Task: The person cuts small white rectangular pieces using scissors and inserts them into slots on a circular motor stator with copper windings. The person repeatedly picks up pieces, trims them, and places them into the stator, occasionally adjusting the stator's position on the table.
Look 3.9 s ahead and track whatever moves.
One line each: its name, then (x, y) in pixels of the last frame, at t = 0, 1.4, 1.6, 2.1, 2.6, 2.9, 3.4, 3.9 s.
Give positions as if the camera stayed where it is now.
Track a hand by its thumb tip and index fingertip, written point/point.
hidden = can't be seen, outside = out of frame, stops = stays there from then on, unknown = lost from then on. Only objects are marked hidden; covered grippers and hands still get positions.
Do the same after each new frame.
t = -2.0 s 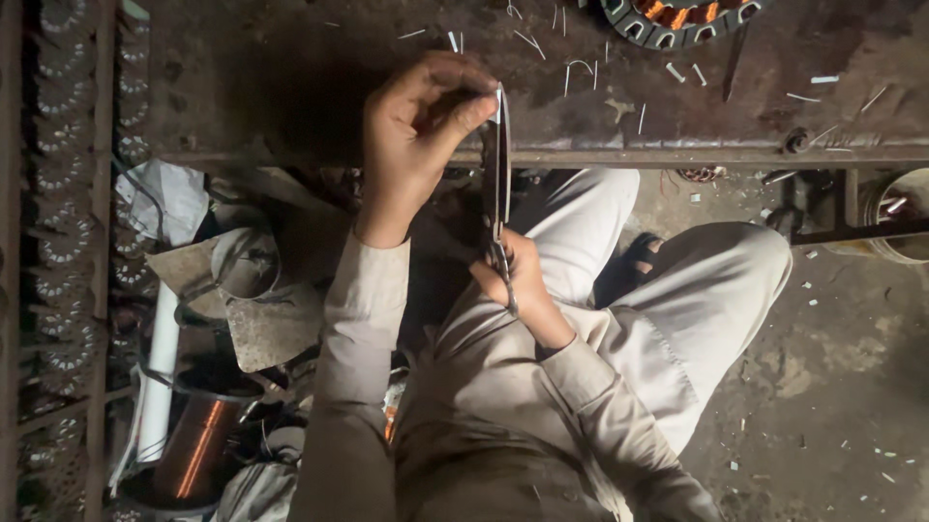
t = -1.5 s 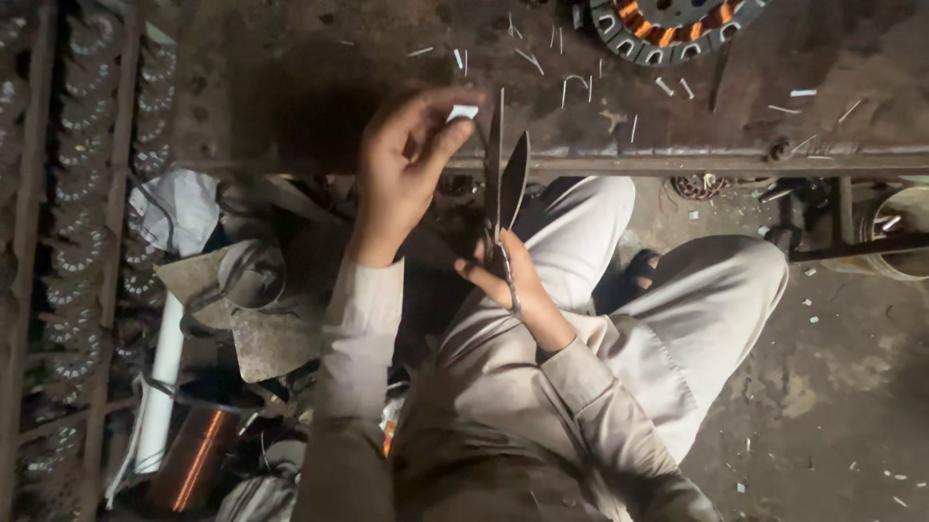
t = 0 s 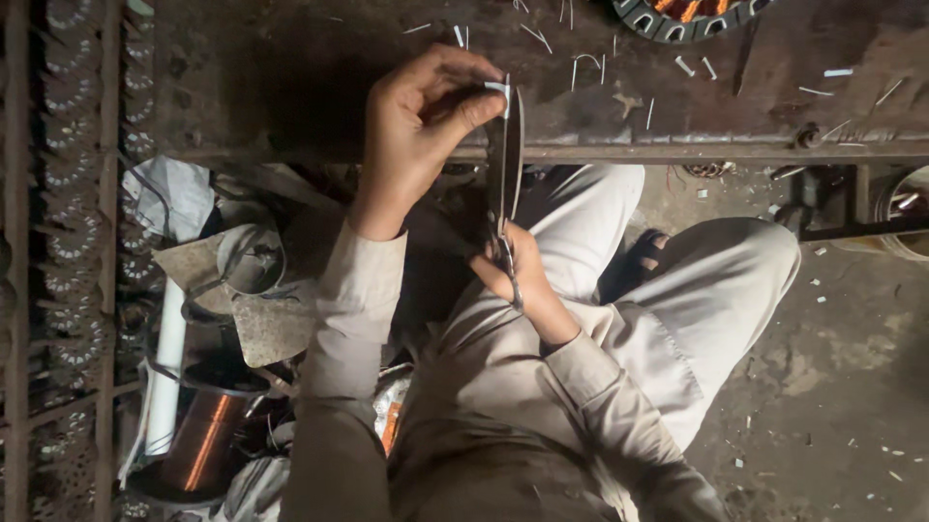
large metal scissors: (504, 215) (561, 411) stops
small white paper piece: (498, 93) (606, 280) (599, 290) (636, 312) (575, 255) (549, 196) (555, 61) (551, 64)
left hand: (498, 101)/(489, 73) (585, 301)/(587, 285) (586, 303)/(591, 288) (620, 320)/(627, 309) (569, 259)/(555, 258) (537, 172)/(515, 167) (547, 61)/(544, 40) (535, 64)/(545, 44)
right hand: (471, 256)/(494, 255) (616, 302)/(622, 289) (610, 308)/(616, 293) (649, 322)/(657, 320) (590, 270)/(593, 270) (551, 232)/(572, 211) (570, 77)/(580, 56) (565, 79)/(580, 60)

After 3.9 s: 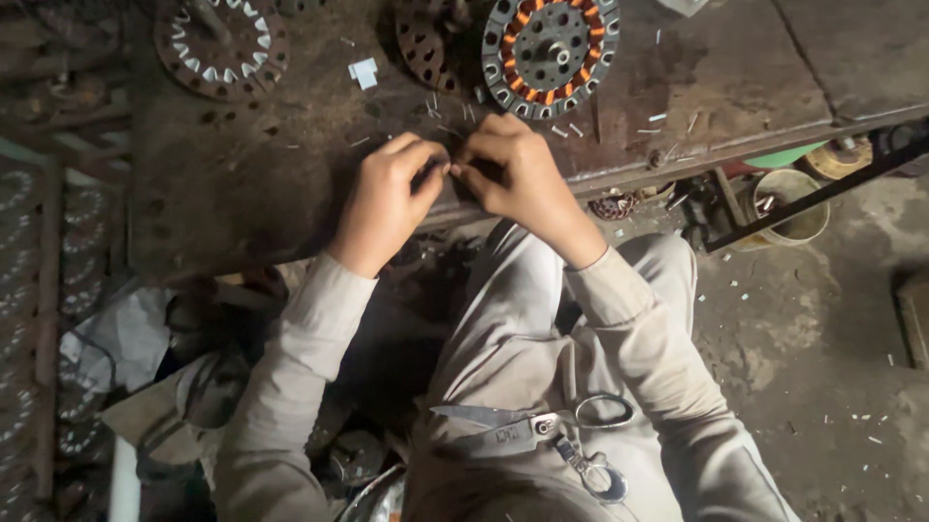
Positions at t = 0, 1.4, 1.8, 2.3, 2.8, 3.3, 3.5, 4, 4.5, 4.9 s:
stator with copper windings: (550, 49) (550, 49) (593, 68) (571, 74) (572, 82) (553, 80) (549, 78) (546, 84) (561, 79) (582, 73)
small white paper piece: (450, 167) (472, 143) hidden hidden hidden (564, 86) (559, 86) (563, 98) hidden hidden
left hand: (439, 169)/(442, 155) (457, 139)/(456, 123) (542, 88)/(533, 26) (557, 101)/(556, 24) (556, 110)/(564, 45) (568, 117)/(552, 63) (560, 110)/(550, 67) (559, 121)/(545, 76) (566, 112)/(557, 71) (567, 124)/(554, 54)
right hand: (462, 175)/(469, 160) (492, 149)/(502, 135) (567, 47)/(583, 15) (576, 73)/(582, 52) (573, 78)/(609, 29) (591, 100)/(592, 57) (588, 98)/(591, 53) (598, 108)/(596, 71) (602, 106)/(611, 80) (634, 79)/(638, 48)

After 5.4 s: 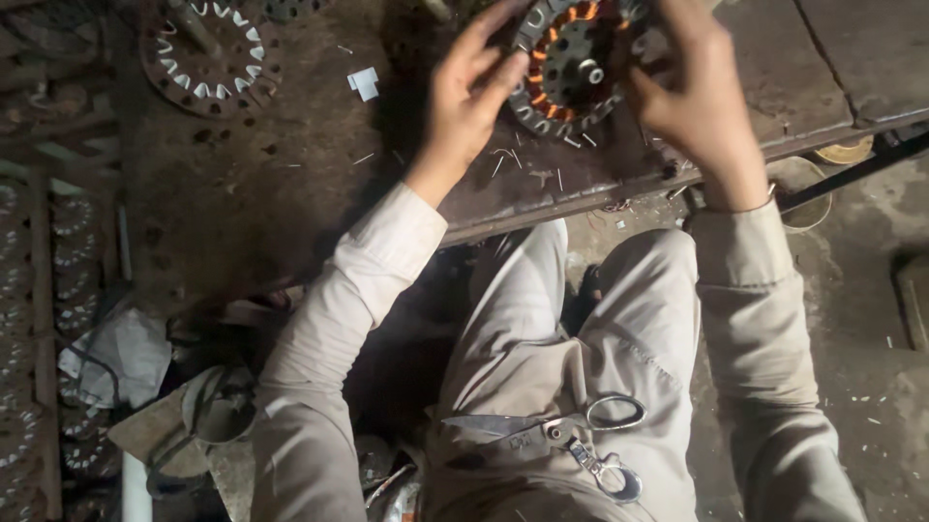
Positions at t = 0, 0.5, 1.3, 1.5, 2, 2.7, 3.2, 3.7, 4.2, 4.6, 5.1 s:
large metal scissors: (556, 432) (556, 432) (556, 437) (547, 412) (488, 285) (464, 297) (469, 295) stops
stator with copper windings: (578, 64) (497, 121) stops
small white paper piece: (367, 88) (367, 88) (367, 102) (367, 105) (366, 112) (392, 181) (415, 246) (433, 244) (444, 244) (435, 249) (431, 254)
left hand: (528, 64)/(515, 1) (492, 42)/(492, 17) (365, 98)/(357, 74) (362, 100)/(351, 79) (379, 104)/(356, 86) (402, 181)/(382, 161) (424, 251)/(413, 236) (432, 252)/(422, 246) (438, 258)/(432, 247) (433, 255)/(426, 249) (443, 266)/(437, 259)
right hand: (632, 69)/outside (593, 374)/(593, 338) (611, 475)/(588, 410) (588, 449)/(584, 400) (476, 322)/(483, 311) (456, 333)/(466, 309) (446, 328)/(468, 306) (467, 323)/(475, 312) (456, 326)/(472, 303) (469, 324)/(479, 310) (463, 321)/(476, 304)

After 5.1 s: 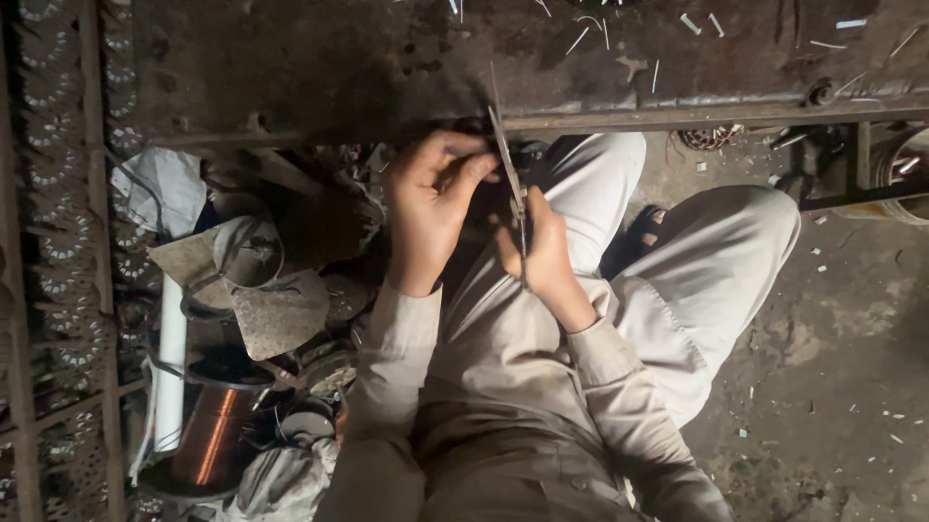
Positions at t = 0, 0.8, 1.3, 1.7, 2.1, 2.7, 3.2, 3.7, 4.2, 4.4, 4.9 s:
small white paper piece: (475, 137) (465, 145) (424, 120) (425, 118) (511, 69) (512, 81) (502, 79) (503, 76) (501, 64) (504, 67) (510, 66)
left hand: (487, 156)/(483, 145) (470, 153)/(455, 149) (448, 135)/(423, 112) (448, 125)/(432, 111) (511, 82)/(512, 53) (500, 79)/(501, 51) (492, 76)/(494, 50) (498, 86)/(496, 47) (497, 75)/(484, 46) (503, 75)/(492, 36) (505, 76)/(507, 47)
right hand: (497, 225)/(517, 210) (488, 228)/(511, 227) (487, 230)/(513, 231) (486, 235)/(507, 228) (485, 238)/(509, 228) (488, 236)/(513, 239) (505, 243)/(514, 240) (506, 239)/(514, 234) (490, 237)/(513, 235) (485, 236)/(511, 233) (508, 241)/(520, 235)

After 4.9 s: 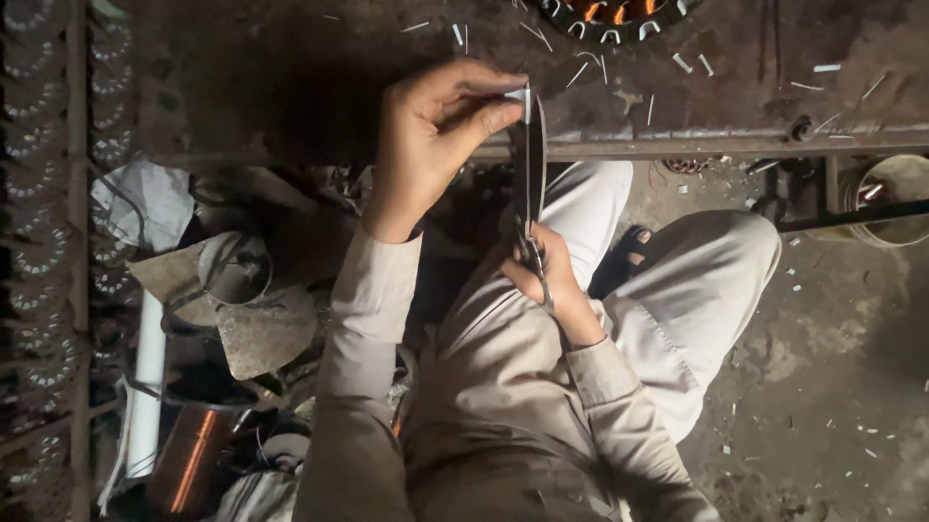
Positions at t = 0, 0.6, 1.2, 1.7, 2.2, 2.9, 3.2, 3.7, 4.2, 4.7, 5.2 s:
large metal scissors: (527, 225) (530, 225) (527, 217) (524, 220) (526, 220) (579, 268) (580, 402) (572, 404) stops
small white paper piece: (518, 101) (524, 109) (488, 86) (521, 96) (524, 100) (497, 80) (569, 161) (649, 307) (648, 314) (607, 294) (558, 265)
left hand: (513, 111)/(516, 84) (514, 117)/(517, 91) (502, 101)/(507, 70) (517, 108)/(511, 71) (518, 112)/(518, 82) (503, 100)/(491, 59) (555, 181)/(553, 154) (634, 324)/(636, 308) (628, 322)/(632, 308) (601, 307)/(587, 299) (550, 239)/(534, 231)
right hand: (506, 262)/(519, 257) (507, 259)/(517, 254) (502, 256)/(518, 251) (493, 254)/(515, 252) (503, 257)/(517, 253) (544, 302)/(560, 281) (616, 442)/(622, 375) (658, 333)/(663, 320) (660, 335)/(665, 324) (625, 314)/(623, 301) (560, 298)/(578, 276)

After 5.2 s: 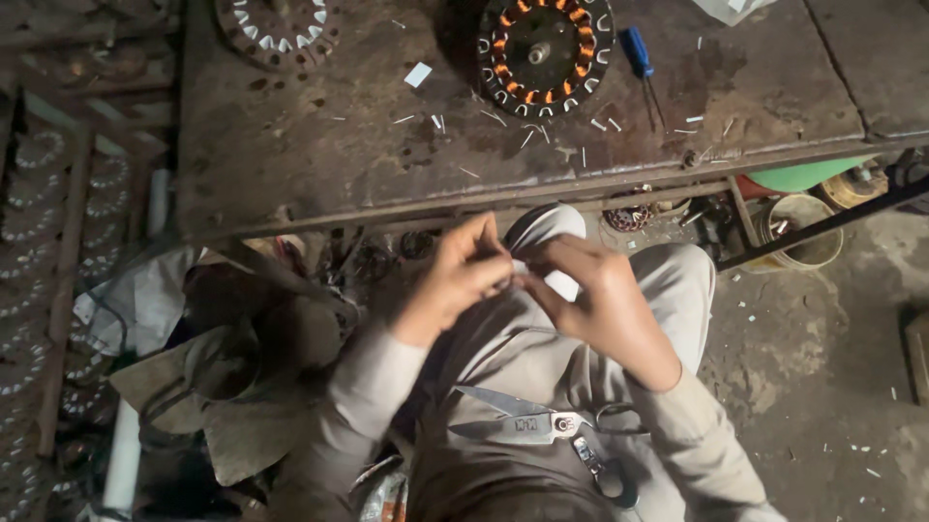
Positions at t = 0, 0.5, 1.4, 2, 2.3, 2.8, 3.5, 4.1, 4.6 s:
stator with copper windings: (544, 51) (544, 51) (544, 51) (544, 51) (544, 51) (544, 51) (610, 35) (677, 10) (662, 23)
small white paper piece: (518, 270) (505, 145) (501, 157) (503, 157) (503, 160) (507, 159) hidden hidden hidden
left hand: (511, 261)/(497, 256) (498, 148)/(495, 137) (497, 161)/(492, 148) (499, 164)/(493, 151) (498, 167)/(492, 155) (502, 166)/(495, 154) (555, 43)/outside (607, 77)/(612, 21) (609, 96)/(623, 43)
right hand: (522, 283)/(530, 261) (511, 150)/(520, 136) (514, 160)/(517, 148) (516, 162)/(519, 153) (520, 168)/(520, 154) (517, 170)/(522, 148) (593, 106)/(605, 107) (664, 32)/(678, 29) (660, 69)/(678, 60)

